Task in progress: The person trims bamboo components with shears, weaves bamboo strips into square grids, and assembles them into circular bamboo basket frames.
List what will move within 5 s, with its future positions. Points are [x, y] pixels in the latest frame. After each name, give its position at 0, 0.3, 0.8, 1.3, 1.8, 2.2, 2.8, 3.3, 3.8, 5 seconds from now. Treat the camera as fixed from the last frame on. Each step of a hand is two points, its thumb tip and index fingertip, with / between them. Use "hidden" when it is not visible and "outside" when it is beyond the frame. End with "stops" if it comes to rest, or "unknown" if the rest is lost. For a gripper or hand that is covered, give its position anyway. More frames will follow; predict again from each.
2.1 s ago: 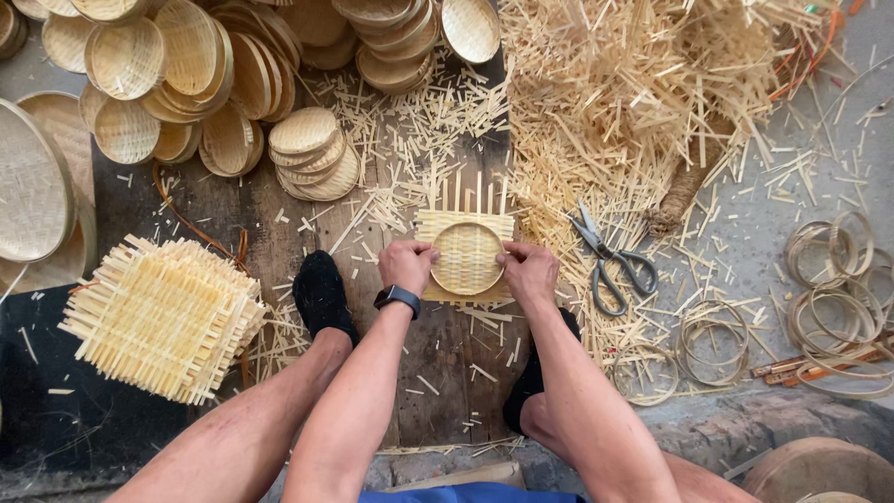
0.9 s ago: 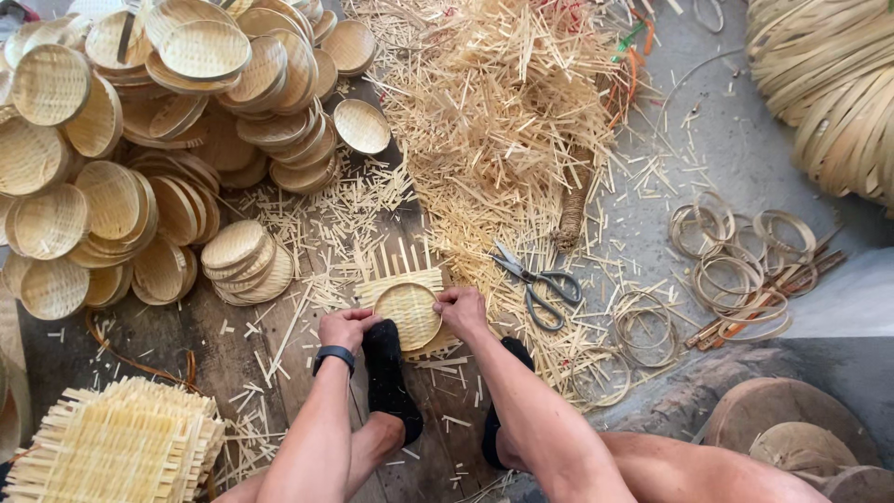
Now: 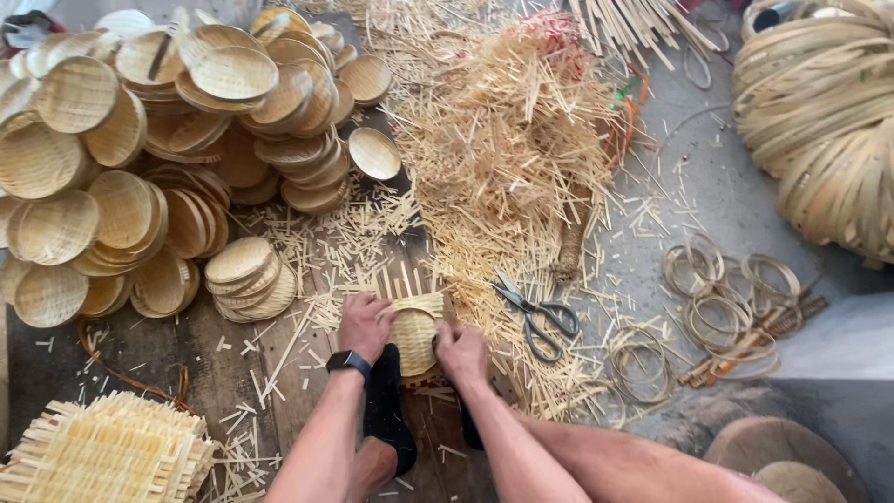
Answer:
metal shears: [535, 313] [535, 313] [535, 313] [535, 313] [535, 313] [533, 332] [534, 370] [537, 362] [513, 368] [499, 348]
round wooden mold with block handle: hidden hidden hidden hidden [412, 358] [394, 366] [395, 356] [423, 355] [431, 357] [441, 354]
woven bamboo mat: [411, 333] [429, 332] [424, 340] [414, 345] [412, 358] [394, 366] [395, 356] [425, 355] [434, 356] [441, 351]
thin bamboo ring: [411, 340] [429, 336] [424, 341] [413, 348] hidden hidden hidden hidden hidden hidden
left hand: [392, 317]/[388, 306] [424, 305]/[422, 301] [420, 305]/[416, 305] [416, 324]/[410, 308] [405, 413]/[413, 414] [383, 371]/[369, 373] [415, 365]/[400, 342] [429, 372]/[427, 343] [444, 369]/[418, 345] [445, 377]/[443, 337]
right hand: [436, 328]/[441, 346] [424, 361]/[428, 381] [440, 330]/[448, 340] [451, 295]/[451, 296] [560, 350]/[564, 347] [549, 370]/[565, 335] [530, 390]/[553, 388] [531, 378]/[554, 375] [511, 388]/[527, 364] [519, 349]/[528, 342]

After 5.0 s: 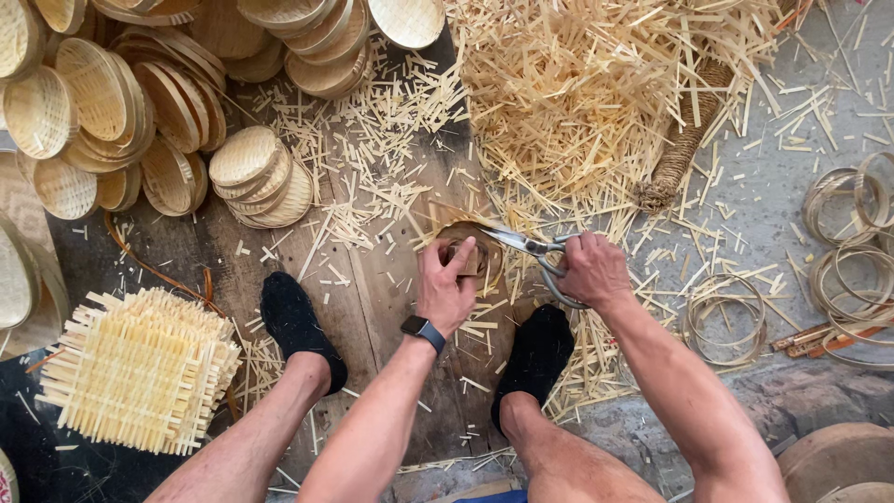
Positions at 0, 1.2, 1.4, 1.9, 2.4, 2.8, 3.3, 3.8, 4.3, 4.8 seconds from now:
metal shears: [539, 251] [536, 253] [542, 253] [528, 252] [523, 254] [579, 223] stops
round wooden mold with block handle: [465, 251] [464, 256] [461, 254] [466, 264] [464, 275] [465, 278] [466, 284] [472, 289] [466, 275] [475, 280]
woven bamboo mat: [465, 249] [465, 251] [461, 249] [467, 258] [465, 272] [466, 275] [466, 283] [473, 289] [467, 275] [470, 277]
left hand: [466, 277]/[469, 235] [472, 279]/[463, 244] [463, 279]/[471, 245] [481, 284]/[457, 247] [465, 299]/[474, 262] [468, 299]/[475, 257] [453, 267]/[444, 249] [459, 261]/[454, 254] [443, 288]/[448, 288] [457, 278]/[457, 267]
right hand: [564, 257]/[578, 250] [540, 264]/[570, 253] [550, 267]/[581, 246] [537, 267]/[567, 246] [528, 268]/[559, 246] [590, 250]/[615, 241] [545, 239]/[543, 247] [497, 268]/[502, 273] [498, 278]/[505, 283] [465, 294]/[486, 283]

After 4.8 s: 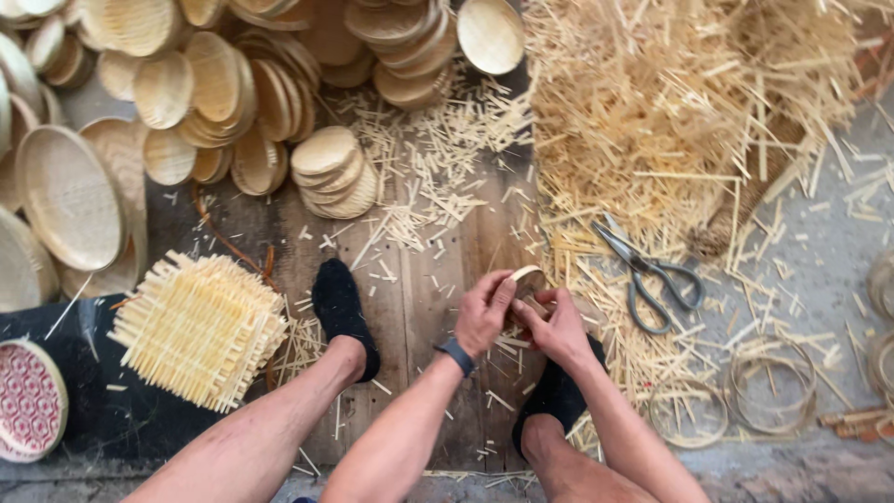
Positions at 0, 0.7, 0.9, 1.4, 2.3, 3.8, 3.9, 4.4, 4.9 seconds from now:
round wooden mold with block handle: [528, 293] [535, 305] [511, 303] [485, 285] [485, 275] stops
woven bamboo mat: [525, 286] [203, 84] [142, 189] stops
woven bamboo mat: hidden hidden hidden hidden [180, 324] [231, 312] [235, 309] [235, 313] [237, 231]
left hand: [513, 284]/[513, 277] [196, 153]/[255, 144] [405, 244]/[411, 238] [402, 289]/[392, 261] [166, 347]/[147, 351] [220, 329]/[220, 333] [216, 337]/[218, 336] [228, 337]/[222, 340] [234, 259]/[180, 249]
right hand: [516, 304]/[538, 299] [555, 301]/[547, 307] [533, 299]/[520, 299] [502, 294]/[495, 283] [513, 292]/[509, 298] [514, 294]/[510, 302] [515, 293]/[511, 301] [514, 293]/[511, 303] [536, 286]/[534, 289]

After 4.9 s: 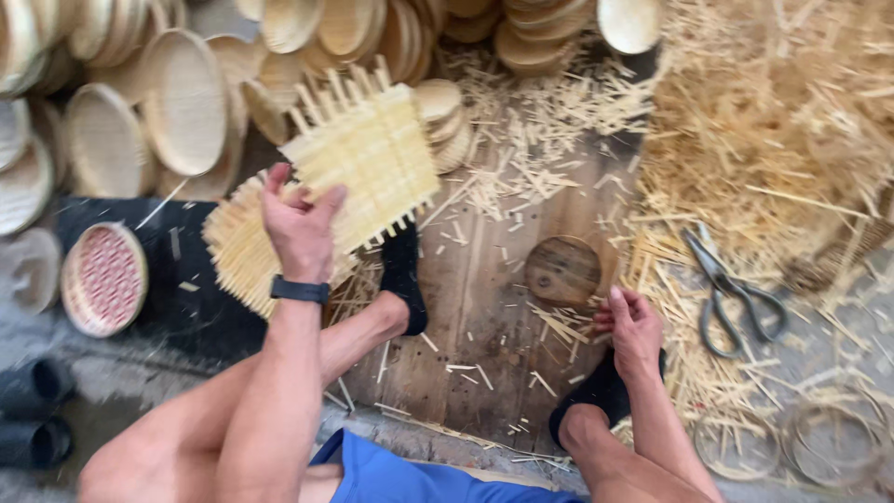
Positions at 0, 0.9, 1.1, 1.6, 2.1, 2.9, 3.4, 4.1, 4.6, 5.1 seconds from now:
woven bamboo mat: [363, 161] [572, 268] [574, 266] [578, 261] [571, 265] stops
thin bamboo ring: hidden [849, 451] [849, 451] [849, 451] [841, 448] [594, 371] [585, 361] [574, 294] [569, 302] [582, 272]
left hand: [341, 190]/[296, 169] [534, 261]/[527, 250] [536, 268]/[529, 251] [524, 256]/[509, 229] [511, 230]/[502, 208] [590, 233]/[567, 313] [541, 225]/[541, 297] [544, 233]/[542, 251] [561, 246]/[544, 261] [544, 248]/[545, 241]
right hand: [615, 292]/[609, 295] [602, 284]/[607, 280] [601, 282]/[608, 277] [698, 309]/[713, 304] [815, 414]/[820, 422] [579, 333]/[578, 319] [558, 324]/[559, 301] [637, 266]/[609, 286] [603, 258]/[618, 307] [625, 273]/[633, 272]

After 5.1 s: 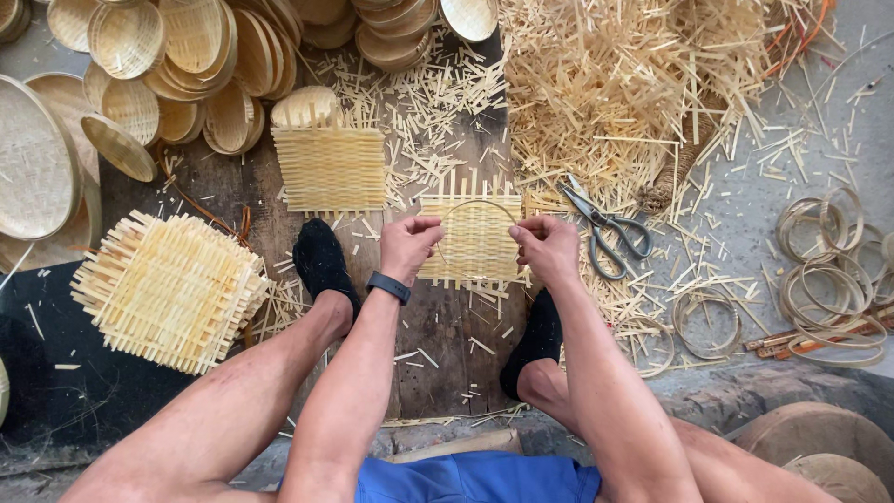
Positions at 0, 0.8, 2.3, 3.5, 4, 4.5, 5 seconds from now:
metal shears: [603, 226] [603, 226] [603, 226] [603, 226] [596, 230] [606, 240] [582, 257]
round wooden mold with block handle: hidden hidden hidden [493, 209] [489, 228] [501, 222] [500, 224]
woven bamboo mat: [472, 238] [474, 236] [486, 225] [496, 203] [497, 221] [508, 215] [506, 216]
left hand: [441, 228]/[440, 222] [439, 240]/[432, 230] [474, 210]/[471, 204] [476, 226]/[474, 227] [493, 242]/[483, 204] [496, 239]/[499, 201] [504, 245]/[490, 208]
right hand: [514, 231]/[518, 229] [509, 237]/[512, 231] [487, 251]/[484, 276] [671, 247]/[680, 246] [608, 269]/[621, 240] [572, 269]/[575, 272] [568, 276]/[583, 278]

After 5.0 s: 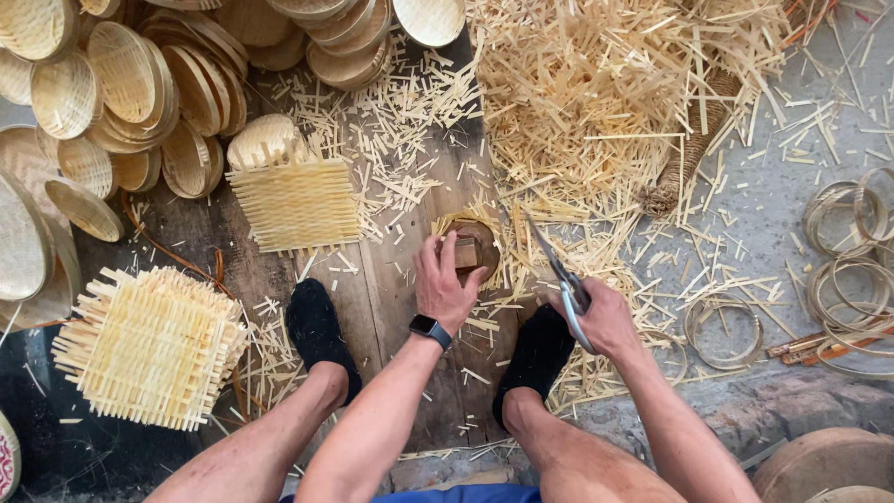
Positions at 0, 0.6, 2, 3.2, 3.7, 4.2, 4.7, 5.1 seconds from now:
metal shears: [564, 279] [552, 262] [545, 250] [547, 251] [538, 250] [538, 253] [598, 228] [598, 233]
round wooden mold with block handle: [468, 250] [484, 250] [479, 255] [475, 261] [476, 263] [473, 262] [469, 266] [478, 280]
woven bamboo mat: [468, 247] [484, 247] [479, 253] [475, 260] [476, 263] [473, 262] [469, 266] [478, 282]
left hand: [476, 271]/[455, 236] [495, 264]/[471, 238] [497, 269]/[477, 239] [475, 276]/[475, 243] [480, 276]/[493, 246] [466, 283]/[495, 269] [447, 251]/[437, 227] [457, 262]/[452, 257]
right hand: [551, 299]/[571, 296] [557, 277]/[584, 268] [554, 263]/[584, 249] [558, 260]/[585, 246] [544, 266]/[574, 242] [547, 268]/[578, 247] [599, 261]/[631, 238] [507, 263]/[508, 264]

